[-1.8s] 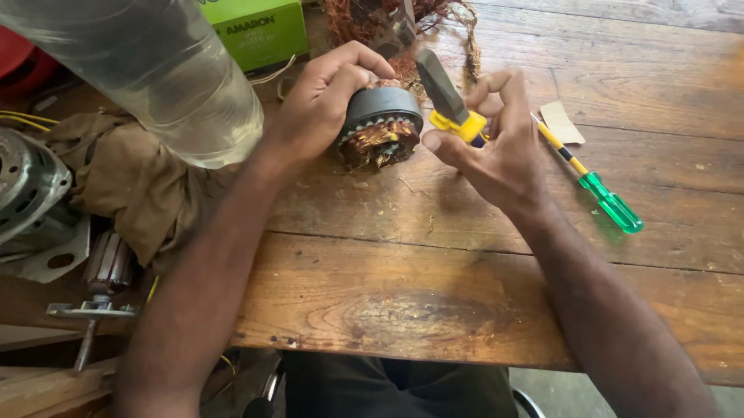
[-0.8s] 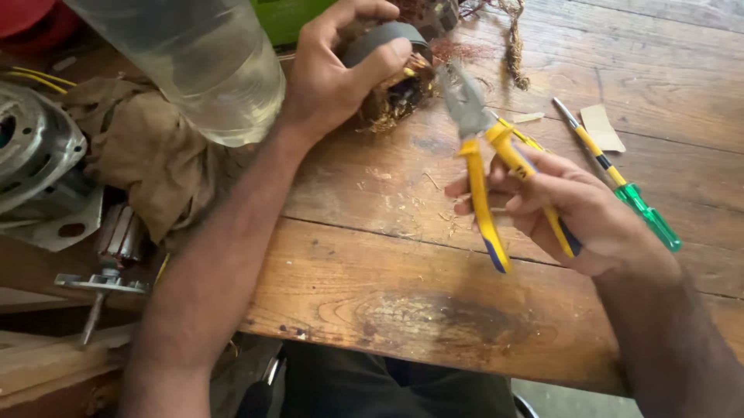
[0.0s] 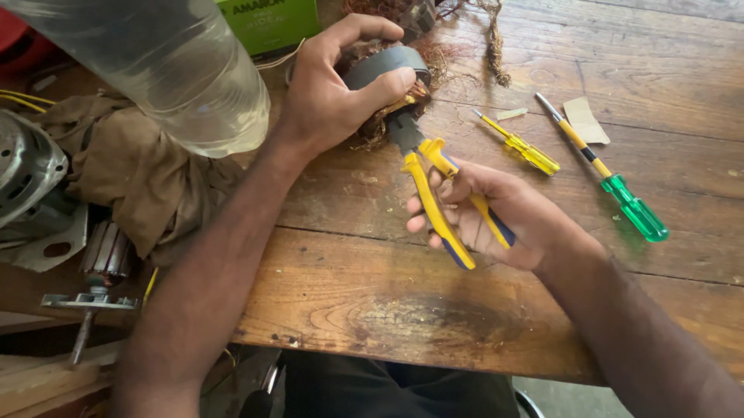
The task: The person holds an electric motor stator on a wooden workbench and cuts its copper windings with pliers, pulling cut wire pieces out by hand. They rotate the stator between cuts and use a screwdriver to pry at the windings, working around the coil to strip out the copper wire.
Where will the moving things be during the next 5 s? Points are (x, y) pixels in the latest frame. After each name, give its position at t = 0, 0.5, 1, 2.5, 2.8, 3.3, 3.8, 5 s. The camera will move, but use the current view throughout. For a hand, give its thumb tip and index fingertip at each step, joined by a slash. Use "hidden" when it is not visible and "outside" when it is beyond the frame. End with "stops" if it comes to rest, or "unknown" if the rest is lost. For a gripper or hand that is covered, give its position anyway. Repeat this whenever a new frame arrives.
grey motor stator with copper windings: (385, 84) (362, 83) (345, 83) (309, 67) (300, 71) (288, 58) (303, 58) (334, 71)
yellow and blue handled pliers: (425, 160) (402, 162) (388, 161) (352, 135) (338, 138) (331, 133) (358, 138) (365, 145)
left hand: (409, 79)/(398, 33) (378, 69)/(371, 31) (367, 67)/(351, 28) (337, 52)/(319, 20) (323, 56)/(312, 27) (303, 38)/(310, 18) (319, 33)/(325, 16) (359, 60)/(352, 33)
right hand: (450, 190)/(420, 178) (427, 195)/(394, 179) (375, 202)/(381, 201) (360, 170)/(376, 169) (338, 174)/(350, 161) (336, 182)/(330, 178) (393, 160)/(366, 166) (360, 192)/(363, 188)

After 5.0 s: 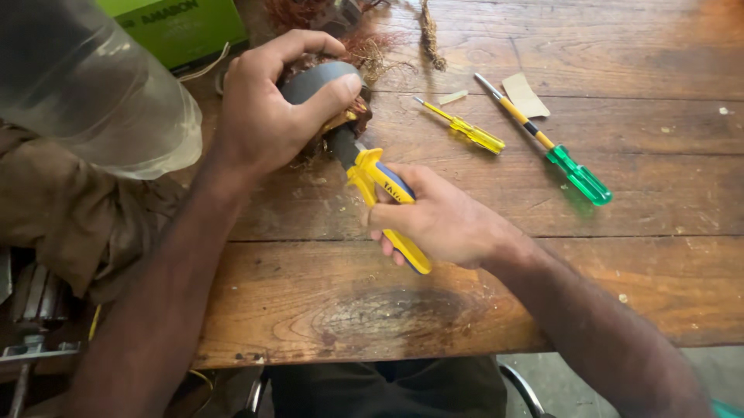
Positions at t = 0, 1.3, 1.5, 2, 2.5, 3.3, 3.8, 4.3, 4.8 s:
grey motor stator with copper windings: (327, 98) (326, 80) (322, 84) (317, 86) (328, 90) (339, 97) (326, 76) (322, 81) (296, 80)
yellow and blue handled pliers: (367, 170) (366, 134) (357, 141) (369, 148) (369, 150) (368, 156) (352, 133) (366, 132) (360, 123)
left hand: (353, 83)/(341, 53) (359, 48)/(343, 26) (349, 54)/(342, 34) (327, 59)/(328, 39) (342, 68)/(337, 45) (367, 82)/(353, 56) (352, 50)/(342, 39) (344, 59)/(327, 37) (310, 53)/(297, 55)
right hand: (369, 221)/(371, 216) (385, 174)/(385, 151) (368, 184)/(362, 176) (404, 166)/(372, 169) (396, 178)/(375, 174) (365, 202)/(377, 181) (384, 166)/(382, 147) (386, 179)/(381, 130) (398, 151)/(384, 133)

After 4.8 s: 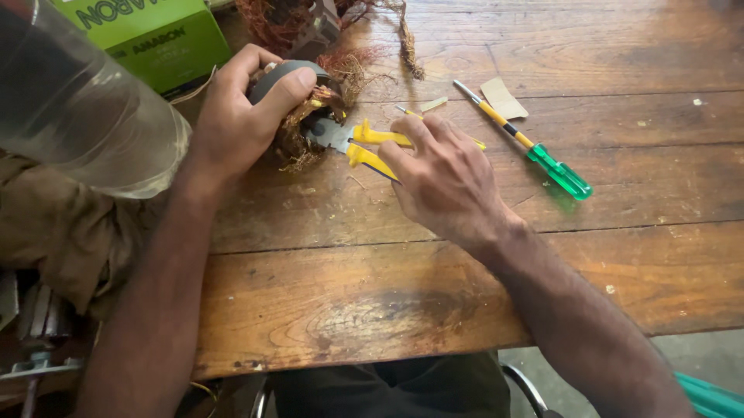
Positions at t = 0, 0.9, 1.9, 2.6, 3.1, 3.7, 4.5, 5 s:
grey motor stator with copper windings: (295, 104) (286, 105) (293, 110) (322, 121) (342, 132) (347, 136) (342, 135) (340, 132)
yellow and blue handled pliers: (363, 144) (386, 132) (424, 89) stops
left hand: (309, 77)/(295, 78) (278, 39)/(276, 69) (302, 92)/(313, 89) (336, 111)/(337, 112) (364, 143)/(346, 124) (368, 153)/(346, 127) (360, 154)/(348, 113) (360, 152)/(345, 123)
right hand: (403, 169)/(387, 151) (412, 169)/(416, 172) (355, 143)/(379, 67) (338, 150)/(351, 75) (363, 154)/(353, 76) (364, 160)/(356, 82) (353, 156)/(350, 85) (346, 153)/(347, 87)

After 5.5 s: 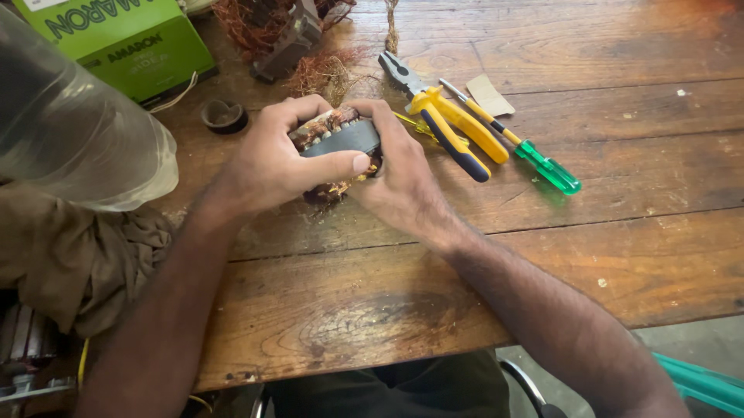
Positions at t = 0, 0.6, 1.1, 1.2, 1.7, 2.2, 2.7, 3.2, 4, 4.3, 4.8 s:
grey motor stator with copper windings: (338, 147) (340, 144) (338, 144) (337, 145) (336, 149) (336, 141) (330, 137) (326, 137) (329, 124) (321, 124) (322, 131)
left hand: (358, 166)/(344, 144) (360, 164)/(339, 138) (358, 160)/(347, 146) (357, 161)/(346, 142) (354, 173)/(328, 154) (357, 147)/(343, 136) (340, 133)/(340, 124) (335, 139)/(328, 126) (322, 127)/(334, 101) (304, 117)/(328, 85) (324, 121)/(338, 102)
right hand: (350, 169)/(350, 106) (365, 168)/(355, 95) (361, 167)/(351, 102) (359, 168)/(350, 102) (356, 181)/(355, 100) (346, 165)/(357, 94) (352, 172)/(371, 91) (347, 170)/(373, 115) (344, 166)/(369, 93) (361, 166)/(367, 98) (362, 165)/(369, 108)

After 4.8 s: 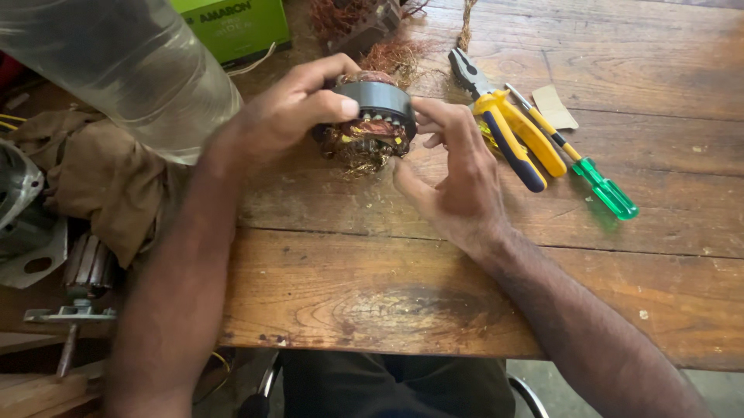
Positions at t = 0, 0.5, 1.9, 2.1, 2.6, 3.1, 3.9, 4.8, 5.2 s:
grey motor stator with copper windings: (367, 116) (376, 116) (384, 112) (386, 111) (385, 111) (399, 116) (392, 129) (396, 128) (402, 127)
left hand: (374, 106)/(390, 89) (418, 98)/(413, 100) (431, 70)/(415, 80) (433, 71)/(410, 72) (436, 69)/(414, 67) (448, 96)/(403, 93) (379, 138)/(409, 43) (398, 138)/(418, 55) (396, 125)/(422, 48)
right hand: (401, 159)/(421, 99) (416, 149)/(434, 129) (373, 164)/(451, 72) (377, 158)/(427, 60) (400, 134)/(420, 66) (396, 150)/(436, 58) (400, 143)/(421, 65) (409, 142)/(425, 69) (414, 139)/(428, 64)

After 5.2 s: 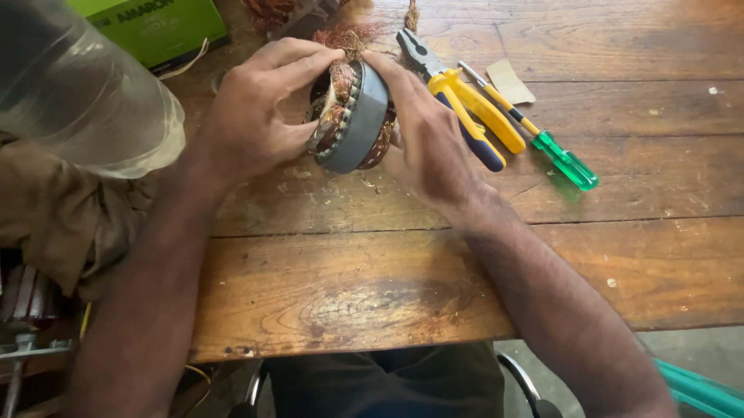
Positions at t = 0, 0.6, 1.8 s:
left hand: (346, 115)/(360, 32) (360, 104)/(369, 33) (343, 93)/(371, 29)
right hand: (371, 127)/(373, 48) (353, 124)/(370, 44) (336, 133)/(356, 45)

